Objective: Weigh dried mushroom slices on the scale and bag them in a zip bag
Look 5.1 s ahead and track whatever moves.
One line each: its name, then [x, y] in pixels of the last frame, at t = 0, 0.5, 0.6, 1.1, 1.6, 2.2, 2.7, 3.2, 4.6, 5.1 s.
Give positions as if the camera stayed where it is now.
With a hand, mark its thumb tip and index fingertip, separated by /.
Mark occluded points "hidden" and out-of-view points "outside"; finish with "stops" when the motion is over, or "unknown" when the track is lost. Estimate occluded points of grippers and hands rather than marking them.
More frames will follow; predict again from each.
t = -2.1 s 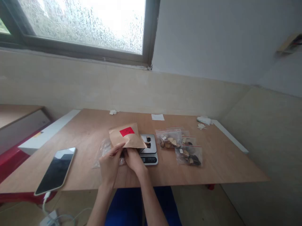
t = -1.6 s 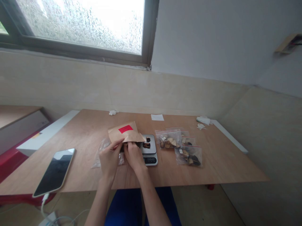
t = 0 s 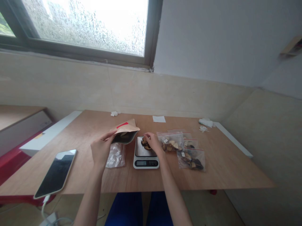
brown paper pouch with red label: [126, 131] [126, 132] [126, 132] [126, 132] [126, 132] [126, 133] [124, 135] [126, 138] [124, 135] [124, 136]
left hand: [116, 134]/[116, 131] [117, 135]/[116, 132] [117, 135]/[116, 132] [117, 136]/[117, 133] [118, 137]/[118, 134] [118, 137]/[119, 134] [117, 146]/[119, 142] [119, 150]/[121, 145] [114, 142]/[115, 138] [114, 143]/[115, 139]
right hand: [144, 135]/[142, 136] [156, 133]/[152, 136] [157, 134]/[153, 136] [158, 139]/[156, 136] [149, 144]/[149, 136] [140, 151]/[134, 148] [116, 141]/[115, 138] unknown

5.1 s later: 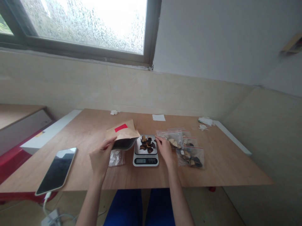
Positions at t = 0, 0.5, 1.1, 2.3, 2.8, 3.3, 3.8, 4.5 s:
right hand: [157, 139]/[154, 137] [158, 137]/[157, 136] [163, 144]/[166, 144] [139, 148]/[135, 140] [138, 148]/[133, 143] [144, 140]/[140, 131] [141, 143]/[138, 135] [153, 144]/[146, 144]

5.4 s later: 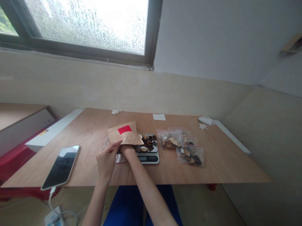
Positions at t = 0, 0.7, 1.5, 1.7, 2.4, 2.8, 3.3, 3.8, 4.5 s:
brown paper pouch with red label: [125, 134] [123, 135] [123, 135] [124, 135] [123, 128] [121, 129] [122, 127] [119, 118] [119, 118]
left hand: [119, 144]/[121, 141] [119, 145]/[120, 142] [118, 145]/[120, 142] [119, 145]/[120, 141] [114, 125]/[116, 121] [112, 127]/[113, 123] [113, 125]/[99, 118] [115, 129]/[102, 123] [121, 153]/[119, 149]
right hand: [115, 140]/[113, 137] [112, 139]/[112, 137] [120, 143]/[118, 136] unknown

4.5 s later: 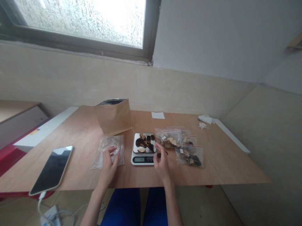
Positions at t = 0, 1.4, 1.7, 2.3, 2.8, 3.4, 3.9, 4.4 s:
clear zip bag: [115, 149] [117, 151] [119, 155] [113, 154] [122, 152] [99, 152] [118, 154] [123, 148]
left hand: [118, 153]/[116, 149] [122, 157]/[119, 164] [124, 161]/[124, 167] [117, 159]/[119, 164] [110, 158]/[108, 169] [95, 155]/[99, 161] [114, 147]/[118, 148] [121, 141]/[124, 145]
right hand: [156, 153]/[156, 143] [130, 163]/[127, 165] [126, 157]/[124, 159] [118, 161]/[114, 162] [139, 151]/[138, 156] [153, 150]/[150, 147] [153, 149]/[153, 144] [154, 144]/[154, 145]

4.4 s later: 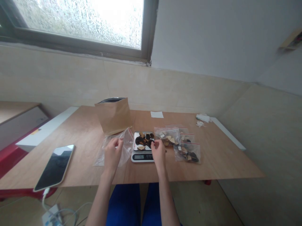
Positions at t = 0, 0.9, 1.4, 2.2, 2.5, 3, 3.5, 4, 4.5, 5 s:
clear zip bag: [123, 146] [127, 146] [128, 146] [128, 147] [129, 147] [128, 146] [130, 147] stops
portion of dried mushroom slices: [143, 141] [143, 141] [141, 139] [142, 139] [143, 136] [144, 138] [144, 138] [146, 134] [146, 132] [132, 143]
left hand: [121, 140]/[124, 143] [123, 141]/[127, 142] [125, 140]/[128, 144] [124, 142]/[126, 147] [125, 142]/[126, 149] [121, 143]/[124, 143] [123, 144]/[126, 142] [123, 143]/[125, 139] [126, 143]/[128, 140] [125, 143]/[125, 137]
right hand: [153, 142]/[153, 143] [141, 152]/[137, 148] [140, 133]/[135, 130] [142, 141]/[136, 135] [138, 136]/[138, 130] [140, 138]/[140, 132] [141, 137]/[141, 135] [144, 130]/[143, 130] [150, 124]/[146, 128] [134, 134]/[133, 134]

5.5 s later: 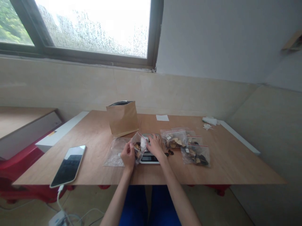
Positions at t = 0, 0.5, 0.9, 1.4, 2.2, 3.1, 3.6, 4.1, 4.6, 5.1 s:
clear zip bag: [138, 148] [138, 148] [137, 148] [139, 147] [148, 163] [151, 166] [151, 166] stops
portion of dried mushroom slices: [138, 149] [137, 149] [138, 150] [140, 150] [148, 165] [153, 169] [152, 168] [151, 164] [150, 167] [150, 167]
left hand: [131, 144]/[133, 142] [131, 144]/[133, 143] [131, 144]/[133, 143] [131, 146]/[133, 143] [135, 154]/[133, 154] [136, 155]/[136, 155] [139, 156]/[140, 157] [137, 155]/[137, 156] [140, 157]/[141, 157] [140, 157]/[142, 157]
right hand: [148, 141]/[146, 136] [153, 137]/[148, 136] [140, 136]/[138, 132] [138, 151]/[145, 142] [159, 157]/[156, 156] [168, 156]/[164, 157] [164, 156]/[161, 156] [162, 156]/[160, 155] [158, 157]/[158, 156] [156, 158]/[155, 157]

